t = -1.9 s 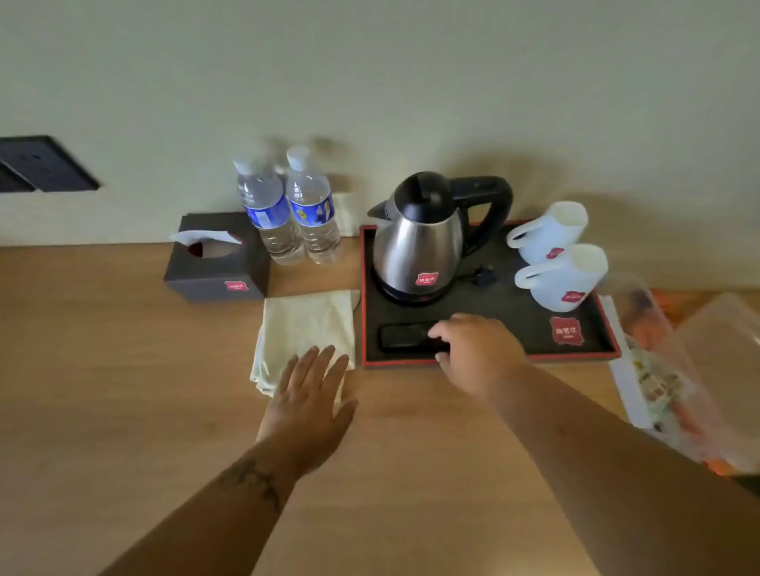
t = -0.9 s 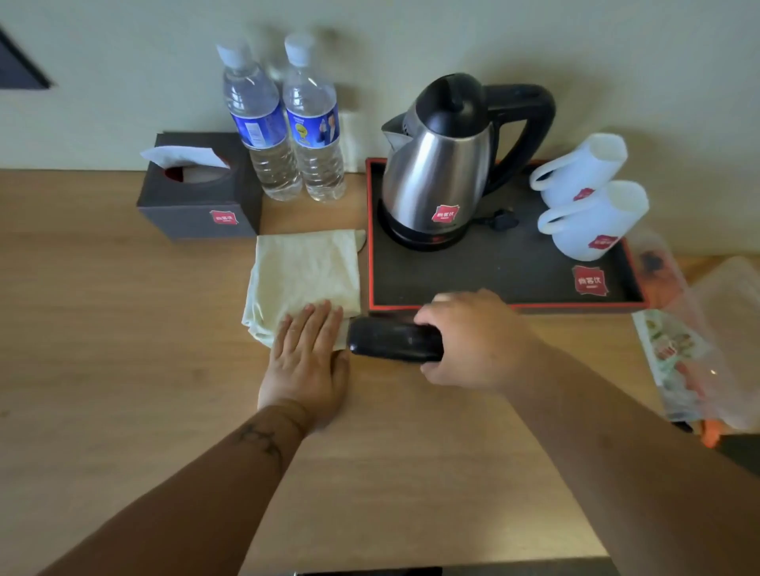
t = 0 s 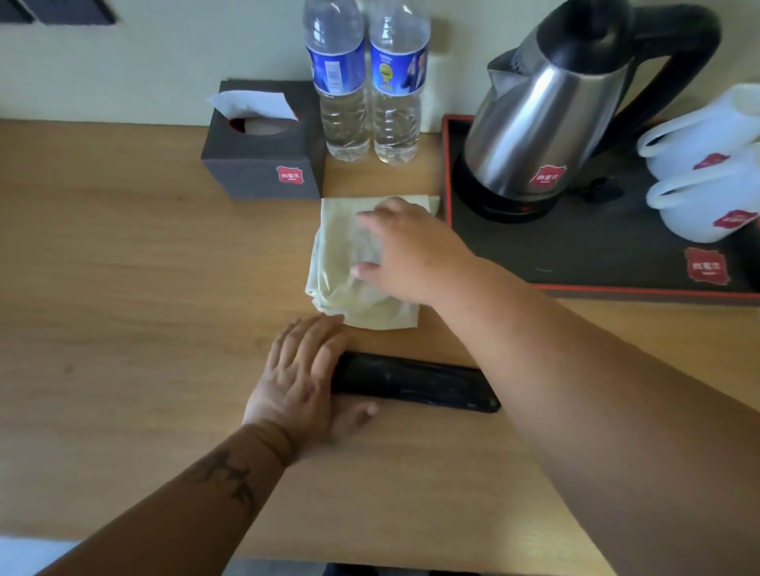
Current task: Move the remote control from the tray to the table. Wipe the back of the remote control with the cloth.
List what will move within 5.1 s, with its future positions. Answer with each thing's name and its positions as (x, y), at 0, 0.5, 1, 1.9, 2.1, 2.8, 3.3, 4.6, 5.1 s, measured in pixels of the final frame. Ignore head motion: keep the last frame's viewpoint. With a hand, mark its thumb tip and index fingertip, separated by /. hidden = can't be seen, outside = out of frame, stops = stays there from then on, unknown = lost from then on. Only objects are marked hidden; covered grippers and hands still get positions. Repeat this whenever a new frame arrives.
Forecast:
black remote control: (410, 381) (408, 372) (407, 372) (409, 371) (362, 375) (408, 370) (396, 371) (407, 369) (367, 370)
pale yellow cloth: (362, 264) (361, 276) (470, 337) (519, 357) (464, 342) (538, 391) (478, 345) (411, 417) (404, 369)
left hand: (376, 398)/(347, 334) (371, 399)/(357, 345) stops
right hand: (353, 266)/(362, 215) (357, 246)/(357, 243) (503, 317)/(485, 323) (475, 395)/(464, 359) (392, 387)/(385, 340) (518, 418)/(515, 377) (446, 416)/(424, 362) (405, 439)/(391, 413) (401, 400)/(396, 350)

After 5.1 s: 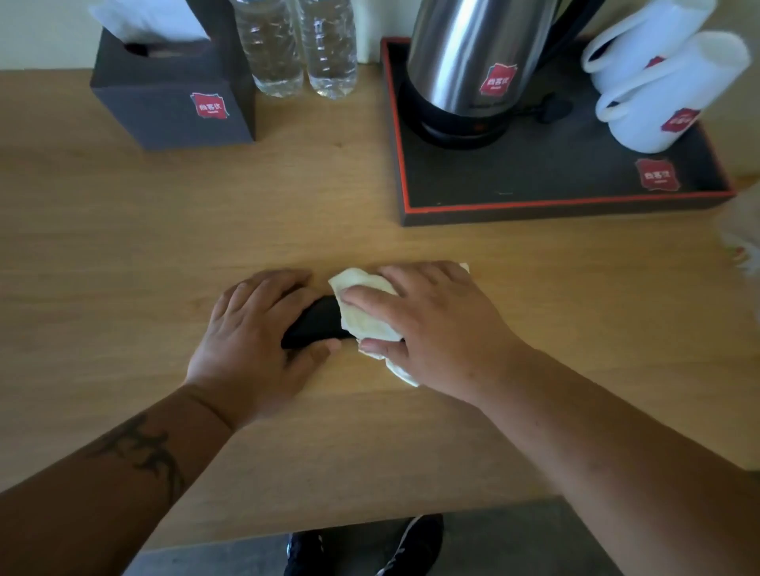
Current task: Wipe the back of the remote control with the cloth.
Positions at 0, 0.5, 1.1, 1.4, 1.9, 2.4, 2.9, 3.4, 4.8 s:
black remote control: (329, 318) (370, 310) (363, 338) (374, 340) (371, 320) (371, 318) (362, 320) (361, 319) (378, 311)
pale yellow cloth: (370, 318) (464, 314) (412, 301) (516, 328) (434, 304) (442, 319) (402, 327) (415, 334) (451, 328)
left hand: (335, 344)/(318, 293) (331, 339)/(317, 293) (348, 412)/(356, 338) (360, 349)/(391, 284) (337, 348)/(321, 300) (337, 344)/(323, 299) (334, 343)/(327, 297) (334, 344)/(328, 296) (355, 331)/(345, 294)
right hand: (370, 343)/(358, 290) (452, 326)/(452, 278) (391, 257)/(387, 270) (513, 272)/(497, 291) (421, 256)/(412, 250) (449, 306)/(431, 300) (422, 370)/(393, 331) (436, 383)/(416, 323) (457, 343)/(455, 299)

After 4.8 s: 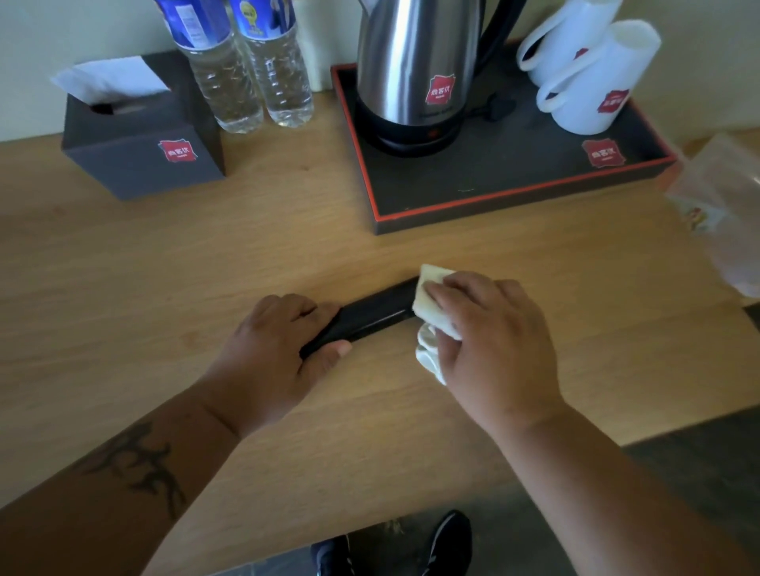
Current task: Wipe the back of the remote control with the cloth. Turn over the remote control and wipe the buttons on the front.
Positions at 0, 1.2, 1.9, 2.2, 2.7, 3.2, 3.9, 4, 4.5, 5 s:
black remote control: (362, 316) (367, 323) (390, 309) (343, 320) (377, 315) (378, 323) (356, 304) (355, 278) (333, 316) (336, 320)
pale yellow cloth: (433, 321) (472, 330) (298, 344) (440, 324) (324, 350) (368, 280) (220, 381) (237, 395) (395, 430) (395, 430)
left hand: (343, 337)/(330, 306) (337, 355)/(322, 307) (326, 356)/(305, 302) (310, 356)/(275, 273) (305, 350)/(274, 270) (360, 277)/(364, 259) (192, 312)/(192, 309) (203, 333)/(208, 324) (359, 356)/(365, 341) (307, 352)/(293, 308)
right hand: (440, 333)/(433, 293) (455, 274)/(446, 289) (312, 339)/(308, 340) (415, 265)/(416, 256) (401, 343)/(391, 278) (395, 351)/(389, 305) (403, 320)/(400, 285) (414, 281)/(404, 284) (383, 251)/(399, 287) (389, 253)/(383, 255)

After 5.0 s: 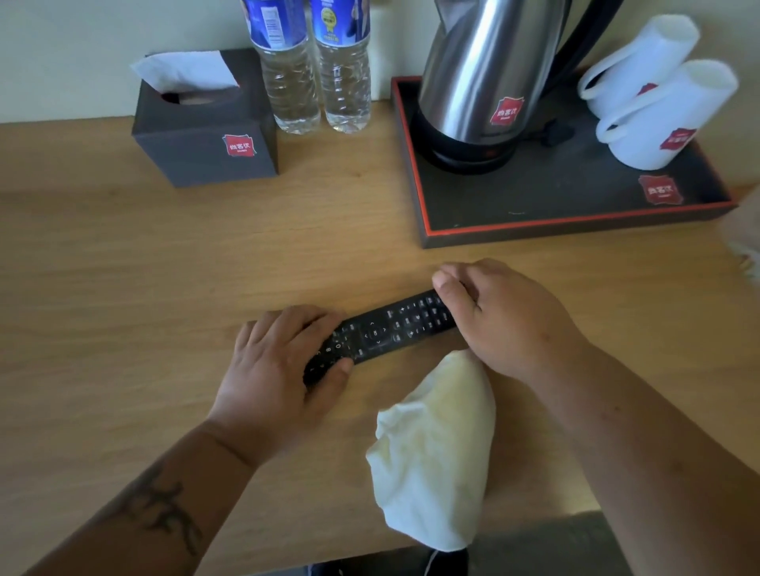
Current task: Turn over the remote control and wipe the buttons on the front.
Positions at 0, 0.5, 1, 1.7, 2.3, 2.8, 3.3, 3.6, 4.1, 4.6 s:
black remote control: (380, 331) (397, 319) (393, 325) (393, 322) (392, 321) (393, 320) (442, 293) (387, 320) (375, 329) (376, 326)
pale yellow cloth: (435, 451) (446, 434) (446, 328) (484, 378) (455, 369) (463, 386) (465, 332) (427, 316) (416, 328) (298, 351)
left hand: (349, 360)/(336, 313) (381, 353)/(356, 306) (381, 352)/(353, 309) (378, 351)/(350, 306) (378, 350)/(349, 306) (379, 349)/(348, 307) (354, 330)/(346, 313) (379, 350)/(345, 310) (325, 376)/(305, 320) (313, 368)/(304, 326)
right hand: (445, 270)/(433, 270) (435, 388)/(438, 361) (450, 363)/(448, 312) (474, 350)/(470, 337) (439, 330)/(440, 321) (446, 339)/(440, 321) (349, 325)/(359, 308) (430, 316)/(434, 287) (412, 327)/(428, 288) (297, 380)/(299, 332)

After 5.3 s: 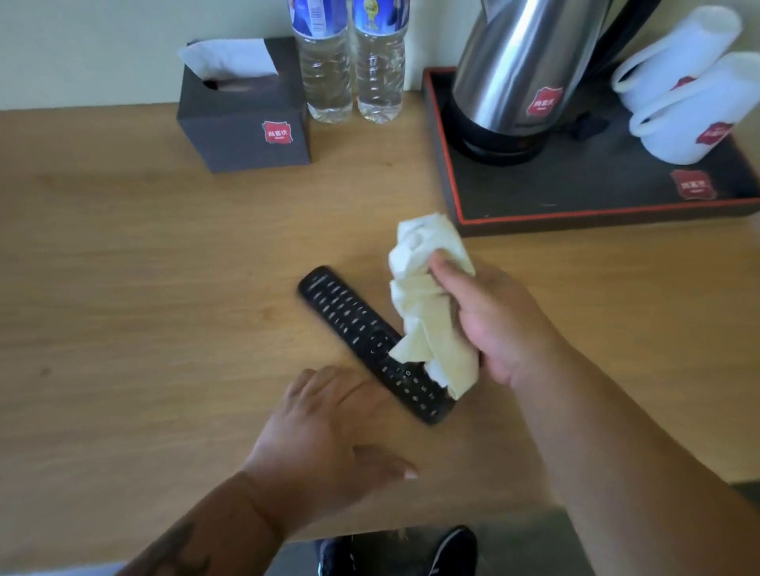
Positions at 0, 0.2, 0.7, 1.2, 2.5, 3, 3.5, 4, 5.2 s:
black remote control: (375, 344) (362, 349) (376, 321) (393, 320) (387, 319) (384, 320) (401, 316) (395, 314) (362, 325)
pale yellow cloth: (432, 309) (509, 301) (471, 318) (430, 321) (448, 367) (438, 371) (470, 374) (446, 379) (401, 383)
left hand: (419, 470)/(386, 394) (381, 378)/(339, 291) (362, 358)/(333, 314) (383, 351)/(350, 311) (393, 339)/(359, 306) (394, 342)/(359, 308) (394, 341)/(359, 306) (394, 341)/(355, 308) (370, 330)/(351, 315)
right hand: (434, 254)/(418, 277) (500, 254)/(494, 267) (459, 273)/(436, 258) (427, 320)/(431, 314) (405, 318)/(400, 313) (400, 312)/(394, 310) (420, 292)/(417, 297) (411, 308)/(407, 276) (372, 302)/(375, 316)

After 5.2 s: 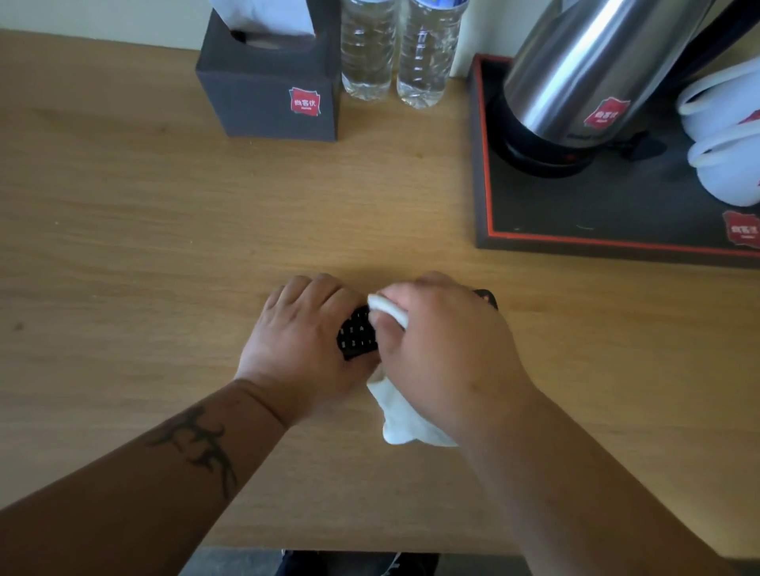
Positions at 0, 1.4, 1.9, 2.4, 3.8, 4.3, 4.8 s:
black remote control: (366, 329) (410, 327) (406, 328) (408, 324) (415, 331) stops
pale yellow cloth: (400, 404) (471, 404) (462, 420) (520, 421) (476, 398) (490, 411) (514, 431)
left hand: (374, 336)/(356, 316) (395, 358)/(365, 310) (394, 359)/(364, 311) (398, 364)/(375, 297) (447, 349)/(417, 306) stops
right hand: (383, 310)/(382, 325) (447, 317)/(440, 323) (436, 347)/(434, 345) (497, 331)/(493, 351) (466, 301)/(464, 305) (478, 323)/(470, 312) (500, 349)/(486, 339)

